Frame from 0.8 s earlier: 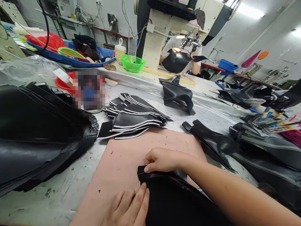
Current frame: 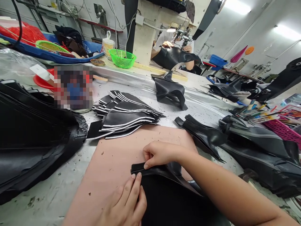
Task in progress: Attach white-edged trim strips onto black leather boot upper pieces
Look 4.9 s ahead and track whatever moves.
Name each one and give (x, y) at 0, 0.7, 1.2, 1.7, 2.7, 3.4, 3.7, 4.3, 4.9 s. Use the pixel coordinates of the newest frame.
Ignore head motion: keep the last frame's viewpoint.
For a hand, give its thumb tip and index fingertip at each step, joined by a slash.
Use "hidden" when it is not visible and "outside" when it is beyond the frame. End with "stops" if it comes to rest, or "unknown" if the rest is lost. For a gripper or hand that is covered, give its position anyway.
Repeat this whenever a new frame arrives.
large black leather boot panel: (172, 202) (192, 203) (205, 204) (213, 207) (209, 207) (169, 198) (160, 208) stops
curved black leather vamp piece: (167, 169) (172, 161) (179, 161) (178, 160) (176, 160) (172, 165) (188, 153) (169, 168) (169, 168)
white-edged black leather trim piece: (123, 119) (123, 119) (123, 119) (123, 119) (123, 119) (126, 119) (123, 120) (124, 123) (134, 126)
left hand: (144, 212)/(144, 189) (156, 205)/(157, 180) (160, 205)/(167, 179) (167, 207)/(173, 173) (169, 206)/(180, 176) (106, 125)/(102, 126) (108, 122)/(103, 122) (119, 135)/(115, 135) (122, 142)/(112, 147)
right hand: (147, 169)/(150, 164) (195, 150)/(173, 152) (182, 166)/(172, 148) (180, 162)/(182, 152) (198, 185)/(189, 177) (197, 187)/(186, 189) (147, 163)/(140, 167) (115, 142)/(116, 147) (120, 145)/(118, 154)

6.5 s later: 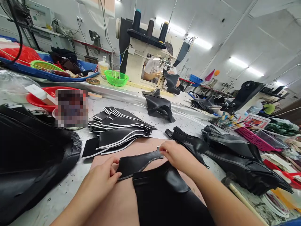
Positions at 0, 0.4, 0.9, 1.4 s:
large black leather boot panel: (165, 207) (165, 207) (165, 207) (162, 221)
curved black leather vamp piece: (168, 176) (168, 176) (168, 176) (171, 163)
left hand: (120, 172)/(122, 164) (120, 170)/(121, 163) (118, 169)/(120, 159) (127, 175)/(129, 177)
right hand: (161, 158)/(159, 160) (165, 159)/(164, 157) (188, 166)/(191, 170) (146, 184)/(146, 182)

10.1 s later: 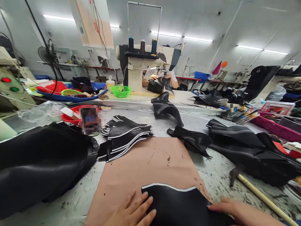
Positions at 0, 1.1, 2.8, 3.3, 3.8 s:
curved black leather vamp piece: (190, 138) (190, 138) (190, 138) (193, 139) (165, 178)
left hand: (144, 214)/(156, 209) (142, 189)/(147, 195) unknown
right hand: (232, 225)/(208, 207) (146, 185)/(143, 190) (238, 209)/(237, 209) (184, 134)/(183, 133) (145, 180)/(146, 183)

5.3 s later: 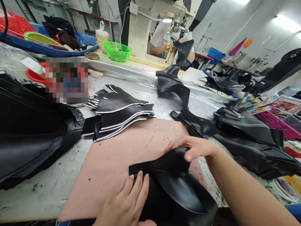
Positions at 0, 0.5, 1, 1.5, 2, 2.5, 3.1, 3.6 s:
large black leather boot panel: (176, 200) (182, 202) (185, 205) (191, 203) (191, 199) (185, 201) (155, 195) (151, 193)
curved black leather vamp piece: (167, 163) (167, 156) (167, 158) (168, 156) (168, 156) (167, 157) (163, 162) (178, 147)
white-edged black leather trim piece: (118, 104) (118, 104) (118, 104) (118, 104) (118, 104) (118, 104) (115, 105) (125, 115)
left hand: (158, 224)/(147, 180) (166, 207)/(151, 173) (168, 210)/(161, 170) (176, 210)/(170, 170) (173, 204)/(175, 171) (185, 210)/(179, 172) (95, 113)/(91, 111) (115, 127)/(107, 130)
right hand: (179, 164)/(169, 160) (179, 161)/(172, 139) (180, 164)/(170, 143) (179, 160)/(174, 143) (191, 164)/(193, 158) (195, 177)/(183, 169) (170, 165)/(167, 169) (137, 152)/(127, 159)

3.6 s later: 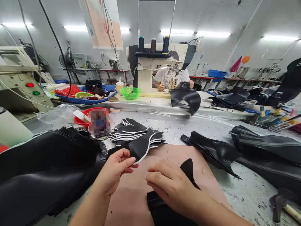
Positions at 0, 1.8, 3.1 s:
large black leather boot panel: (169, 216) (174, 225) outside
curved black leather vamp piece: (187, 173) (180, 191) (182, 209)
white-edged black leather trim piece: (142, 144) (147, 163) (155, 185)
left hand: (137, 156)/(131, 158) (135, 174)/(129, 176) (136, 206)/(133, 198)
right hand: (154, 177)/(147, 183) (185, 223)/(172, 211) outside

